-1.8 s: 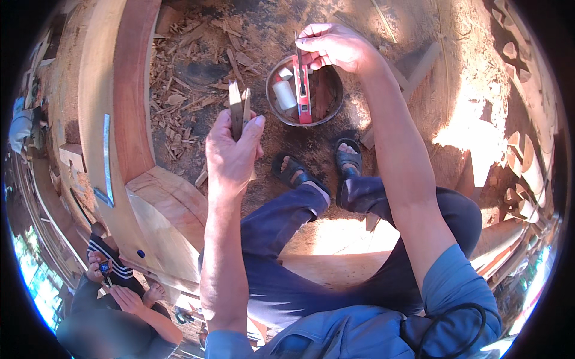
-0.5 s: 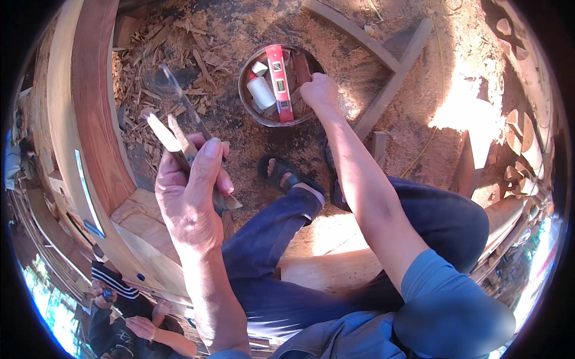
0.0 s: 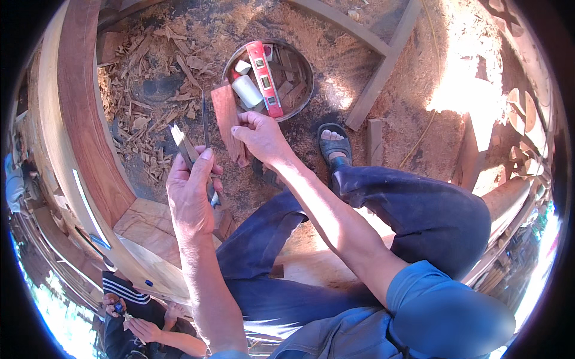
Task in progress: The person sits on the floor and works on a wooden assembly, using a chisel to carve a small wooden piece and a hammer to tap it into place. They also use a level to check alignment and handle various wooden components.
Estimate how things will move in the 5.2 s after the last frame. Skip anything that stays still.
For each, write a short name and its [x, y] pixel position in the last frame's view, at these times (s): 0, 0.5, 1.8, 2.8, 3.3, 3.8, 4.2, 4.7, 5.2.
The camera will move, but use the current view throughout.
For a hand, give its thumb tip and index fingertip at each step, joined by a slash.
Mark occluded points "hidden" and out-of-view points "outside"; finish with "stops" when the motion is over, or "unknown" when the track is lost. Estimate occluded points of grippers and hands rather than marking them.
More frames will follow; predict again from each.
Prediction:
thin notched wooden strip: [194, 157] [190, 157] [164, 168] [165, 162] [161, 161] [160, 159] [157, 157] stops
wooden stick with pale split tip: [189, 157] [181, 154] [156, 170] [157, 168] [155, 170] [155, 171] [154, 170] stops
thin dark pointed blade: [205, 121] [207, 121] [181, 115] [182, 113] [180, 113] [183, 111] [179, 110] [177, 111] [181, 117]
flat reddish wooden slab: [229, 124] [211, 141] [185, 148] [188, 147] [187, 148] stops
small pale wooden stick: hidden hidden hidden [246, 83] [240, 100] stops
short wooden wedge: hidden hidden hidden hidden [292, 75] [286, 71] [287, 68] [281, 67] hidden
left hand: [208, 152]/[204, 148] [201, 151]/[200, 146] [176, 156]/[177, 152] [179, 159]/[177, 150] [178, 162]/[174, 152] [177, 160]/[175, 150] [172, 158]/[173, 149] [174, 163]/[171, 151] [174, 165]/[172, 154]
right hand: [233, 130]/[232, 123] [222, 154]/[217, 146] [291, 84]/[295, 80] [260, 104]/[261, 100] [295, 68]/[298, 66] [289, 69]/[290, 71] [288, 59]/[291, 61] [285, 58]/[289, 60] [293, 74]/[294, 71]

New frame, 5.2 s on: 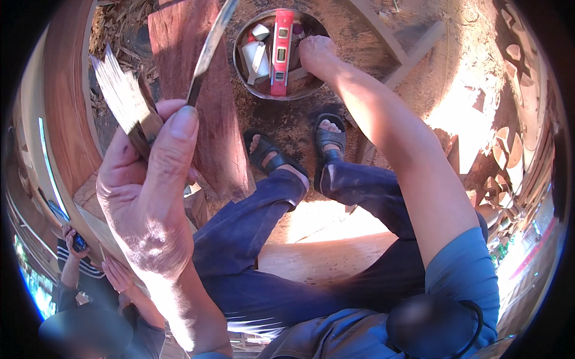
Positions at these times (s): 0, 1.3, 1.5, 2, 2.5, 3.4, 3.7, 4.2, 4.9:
thin notched wooden strip: [151, 103] hidden hidden hidden hidden hidden hidden [332, 44] [336, 39]
wooden stick with pale split tip: [139, 126] [131, 106] [130, 96] [158, 62] [199, 50] [278, 51] [284, 60] [314, 81] [304, 79]
thin dark pointed blade: [208, 52] [173, 31] [158, 26] [185, 3] outside outside outside [368, 21] [384, 4]
flat reddish wooden slab: [202, 94] [177, 95] [173, 82] [198, 57] [239, 37] [344, 66] [349, 65] [390, 60] [395, 34]
small pale wooden stick: [256, 65] [300, 39] [298, 22] hidden hidden [360, 21] [351, 2] hidden hidden
left hand: [180, 118]/[176, 104] [156, 92]/[161, 84] [150, 81]/[158, 73] [179, 47]/[184, 44] [216, 22]/[221, 24] [316, 39]/[313, 28] [320, 39]/[319, 27] [346, 40]/[363, 33] [347, 39]/[368, 14]
right hand: [307, 55]/[307, 52] [304, 40]/[301, 35] [304, 23]/[299, 18] unknown

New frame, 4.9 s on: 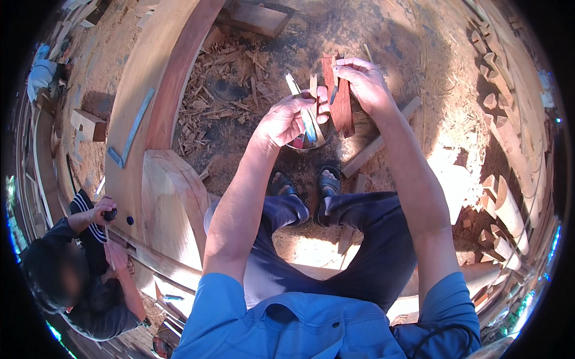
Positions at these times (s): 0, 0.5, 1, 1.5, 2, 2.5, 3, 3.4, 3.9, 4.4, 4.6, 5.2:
thin notched wooden strip: [314, 99] [297, 103] [297, 115] [291, 110] [267, 103] [274, 99] [327, 142] [300, 249] [239, 323] [209, 327] [213, 326] [200, 325]
wooden stick with pale split tip: [305, 109] [291, 103] [306, 113] [313, 121] [311, 122] hidden hidden hidden hidden hidden hidden hidden
thin dark pointed blade: [335, 88] [322, 104] hidden hidden hidden hidden hidden hidden hidden hidden hidden hidden
flat reddish wooden slab: [340, 99] [326, 114] [320, 127] [318, 132] [313, 126] hidden hidden hidden hidden hidden hidden hidden
left hand: [314, 97]/[325, 92] [281, 81]/[299, 83] [299, 98]/[303, 92] [291, 99]/[294, 99] [251, 99]/[251, 100] [261, 96]/[258, 97] [306, 203]/[303, 197] [293, 307]/[281, 298] [243, 326]/[238, 322] [210, 328]/[215, 325] [215, 328]/[218, 324] [202, 321]/[199, 324]
right hand: [336, 69]/[334, 64] [317, 86]/[316, 81] [312, 96]/[308, 95] [319, 103]/[310, 105] [312, 121]/[320, 115] [322, 100]/[309, 102] [373, 154]/[368, 152] [349, 258]/[354, 257] [322, 264]/[321, 255] [360, 171]/[359, 142] [344, 173]/[333, 146] [339, 191]/[342, 156]

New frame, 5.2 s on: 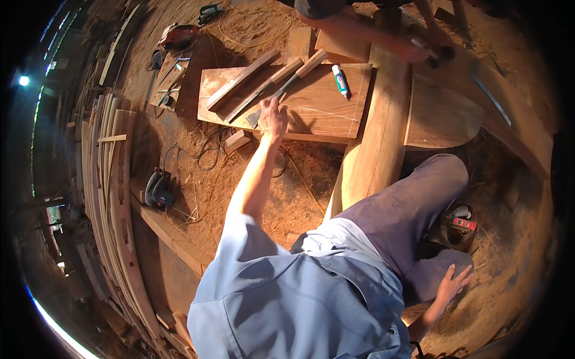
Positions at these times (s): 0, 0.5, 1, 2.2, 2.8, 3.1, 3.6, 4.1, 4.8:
wide chisel with wooden handle: [291, 81] [291, 87] [317, 141] [388, 122] [387, 132] [373, 131] [371, 157] [382, 146] [388, 138]
thin notched wooden strip: [279, 103] [282, 105] [299, 172] [333, 142] [329, 143] [328, 143] [329, 143] [332, 143] [336, 141]
left hand: [288, 107]/[279, 101] [279, 104]/[274, 101] [300, 168]/[298, 161] [331, 140]/[330, 140] [329, 141]/[331, 143] [327, 139]/[328, 143] [328, 140]/[329, 142] [330, 140]/[332, 144] [334, 139]/[337, 143]
right hand: [455, 266]/[472, 265] [458, 254]/[477, 249] [429, 208]/[434, 187] [364, 124]/[368, 121] [347, 128]/[350, 122] [341, 135]/[344, 128] [346, 143]/[344, 133] [347, 136]/[349, 128] [348, 126]/[347, 119]

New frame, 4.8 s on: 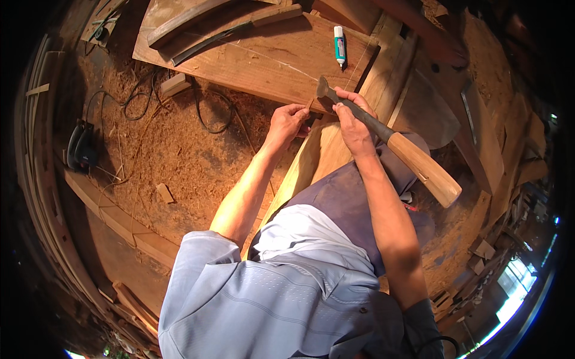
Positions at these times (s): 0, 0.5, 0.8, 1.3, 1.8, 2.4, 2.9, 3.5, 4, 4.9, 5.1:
wide chisel with wooden handle: [382, 131] [379, 132] [380, 131] [379, 132] [379, 131] [375, 104] [359, 86] [373, 85] [350, 91] hidden hidden
thin notched wooden strip: [307, 109] [307, 109] [307, 108] [307, 109] [307, 108] [307, 109] [305, 101] [304, 138] [304, 138] [304, 138] [305, 120]
left hand: [308, 108]/[309, 111] [309, 109]/[309, 111] [309, 109]/[309, 111] [309, 108]/[309, 112] [309, 109]/[308, 111] [307, 109]/[308, 112] [316, 113]/[306, 92] [418, 119]/[404, 89] [386, 110]/[365, 85] [298, 108]/[283, 93] [296, 118]/[298, 117]
right hand: [340, 103]/[338, 94] [337, 106]/[335, 98] [338, 105]/[336, 97] [338, 106]/[335, 97] [338, 107]/[335, 97] [332, 95]/[329, 87] [324, 92]/[323, 85] [309, 115]/[309, 98] unknown

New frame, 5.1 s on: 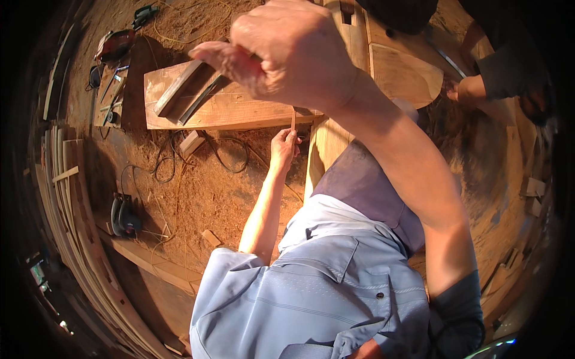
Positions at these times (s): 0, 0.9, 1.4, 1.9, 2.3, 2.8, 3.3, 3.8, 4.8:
wide chisel with wooden handle: hidden [330, 71] [326, 87] [325, 86] [309, 89] [320, 78] [304, 86] [300, 86] [325, 78]
thin notched wooden strip: [293, 128] [287, 124] [286, 123] [286, 123] [287, 122] [288, 123] [286, 123] [277, 129] [281, 134]
left hand: [293, 132]/[295, 132] [287, 128]/[288, 135] [286, 126]/[286, 132] [287, 126]/[286, 132] [286, 126]/[285, 131] [285, 126]/[284, 131] [284, 126]/[281, 130] [353, 24]/[331, 14] [285, 135]/[282, 128]
right hand: [210, 61]/[252, 46] [313, 83]/[311, 80] [312, 100]/[309, 98] [312, 99]/[308, 97] [299, 102]/[300, 98] [306, 94]/[306, 92] [298, 99]/[296, 94] [297, 105]/[298, 100] [307, 91]/[306, 89]

